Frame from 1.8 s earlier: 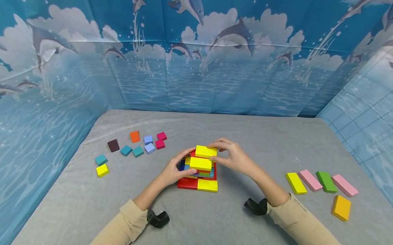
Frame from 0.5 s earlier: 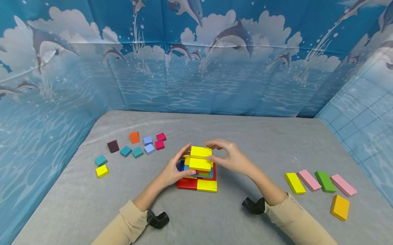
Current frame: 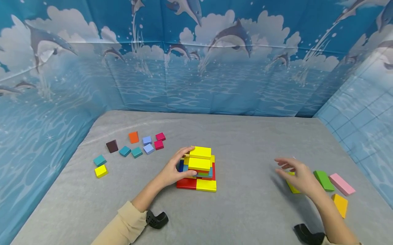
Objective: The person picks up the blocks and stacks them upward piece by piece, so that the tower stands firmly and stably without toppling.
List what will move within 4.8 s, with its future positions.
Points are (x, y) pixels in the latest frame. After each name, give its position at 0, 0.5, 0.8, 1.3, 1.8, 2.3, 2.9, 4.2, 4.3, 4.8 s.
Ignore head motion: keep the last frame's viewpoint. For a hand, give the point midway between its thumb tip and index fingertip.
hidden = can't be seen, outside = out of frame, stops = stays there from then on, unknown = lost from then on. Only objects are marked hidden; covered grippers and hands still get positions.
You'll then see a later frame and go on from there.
yellow rectangular block: (294, 186) (292, 181) (284, 181) (257, 168) (211, 163) (200, 162) stops
right hand: (279, 165) (295, 183) (291, 182) (266, 172) (220, 167) (210, 166) (210, 159) (295, 165) (303, 170) (310, 181)

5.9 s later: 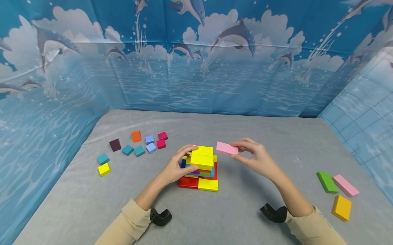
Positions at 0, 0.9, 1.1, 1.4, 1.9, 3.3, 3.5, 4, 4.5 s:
pink rectangular block: (227, 149) (202, 149) (202, 149) (202, 149) (202, 149) (202, 149) (202, 149) (199, 151) (199, 150)
pink rectangular block: (346, 186) (346, 186) (346, 186) (346, 186) (346, 186) (257, 157) (229, 158) (217, 162) (208, 163)
right hand: (238, 151) (212, 151) (213, 151) (240, 145) (335, 165) (268, 161) (240, 162) (227, 165) (217, 167)

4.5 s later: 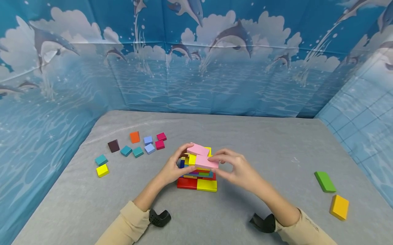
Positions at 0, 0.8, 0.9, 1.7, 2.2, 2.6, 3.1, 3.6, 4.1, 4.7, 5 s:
magenta square block: (160, 145) (160, 145) (160, 145) (160, 145) (160, 145) (160, 145) (159, 144) (179, 139) (196, 145) stops
left hand: (200, 156) (200, 157) (200, 157) (200, 157) (200, 157) (182, 142) (166, 144) (185, 140) (201, 146) (197, 141) (176, 133)
right hand: (216, 167) (212, 161) (212, 159) stops

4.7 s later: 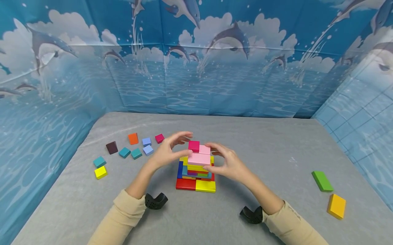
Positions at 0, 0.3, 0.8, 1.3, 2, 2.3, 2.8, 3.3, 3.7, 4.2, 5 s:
magenta square block: (160, 138) (160, 138) (160, 139) (173, 131) (207, 144) (207, 147) stops
left hand: (195, 141) (174, 134) (166, 138) (178, 132) (211, 146) (212, 149) (210, 149) (207, 148) (208, 149) (208, 148) (158, 150)

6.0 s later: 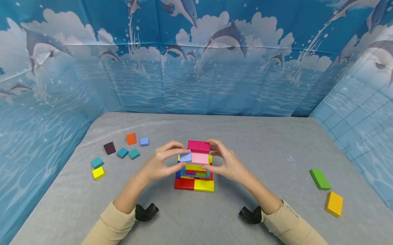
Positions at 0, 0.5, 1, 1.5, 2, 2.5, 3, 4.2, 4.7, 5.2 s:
light blue square block: (144, 142) (144, 142) (144, 142) (144, 142) (144, 142) (145, 143) (148, 144) (205, 157) stops
left hand: (192, 159) (196, 160) (199, 159) (197, 156) (160, 139) (157, 143) (159, 143) (210, 161) (209, 162) (205, 155)

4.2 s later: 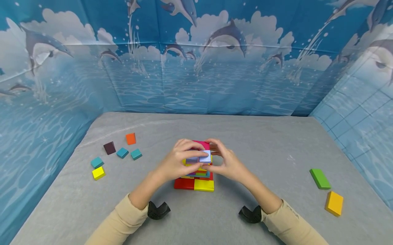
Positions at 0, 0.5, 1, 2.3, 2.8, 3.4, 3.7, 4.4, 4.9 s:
teal square block: (136, 154) (136, 154) (136, 154) (136, 154) (136, 154) (143, 149) (164, 139) (190, 142) (192, 140)
left hand: (210, 161) (209, 161) (205, 154) (179, 147) (148, 152) (154, 149) (174, 141) (201, 144) (200, 142)

